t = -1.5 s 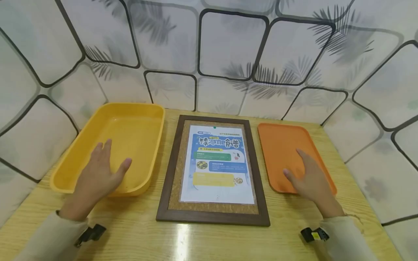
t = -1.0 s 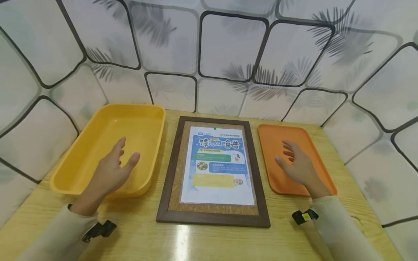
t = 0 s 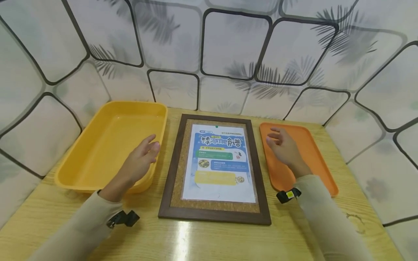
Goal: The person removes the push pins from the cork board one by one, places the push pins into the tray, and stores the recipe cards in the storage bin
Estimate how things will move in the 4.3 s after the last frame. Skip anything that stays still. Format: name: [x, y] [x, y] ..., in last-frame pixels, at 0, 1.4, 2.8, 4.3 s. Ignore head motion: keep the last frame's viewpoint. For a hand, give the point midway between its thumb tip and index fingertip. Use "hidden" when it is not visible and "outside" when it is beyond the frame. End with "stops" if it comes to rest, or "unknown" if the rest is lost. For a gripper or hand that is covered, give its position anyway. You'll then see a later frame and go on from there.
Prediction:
left hand: [158, 139] [180, 142] [187, 148] [188, 154]
right hand: [267, 133] [254, 123] [236, 123] [222, 129]

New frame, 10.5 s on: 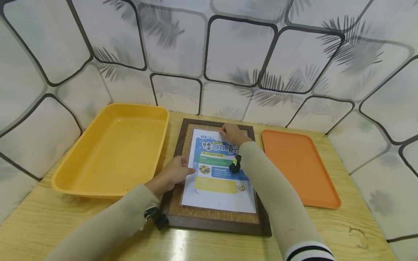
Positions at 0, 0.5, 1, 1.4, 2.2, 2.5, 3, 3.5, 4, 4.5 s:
laminated recipe card: [219, 168] [220, 167] [221, 167] [220, 164] [215, 155] [212, 153] [205, 146] [197, 142] [186, 135] [172, 132]
left hand: [191, 164] [192, 165] [191, 165] [190, 162] [184, 155] [182, 153] [174, 146] [166, 142] [154, 136] [141, 134]
right hand: [221, 133] [223, 132] [228, 132] [233, 131] [244, 131] [247, 131] [252, 131] [259, 132] [266, 134] [274, 136]

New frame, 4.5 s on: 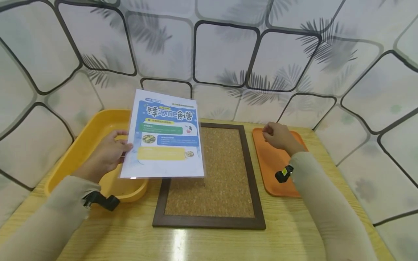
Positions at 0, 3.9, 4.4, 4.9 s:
laminated recipe card: [164, 134] hidden hidden [110, 150]
right hand: [263, 134] [290, 158] stops

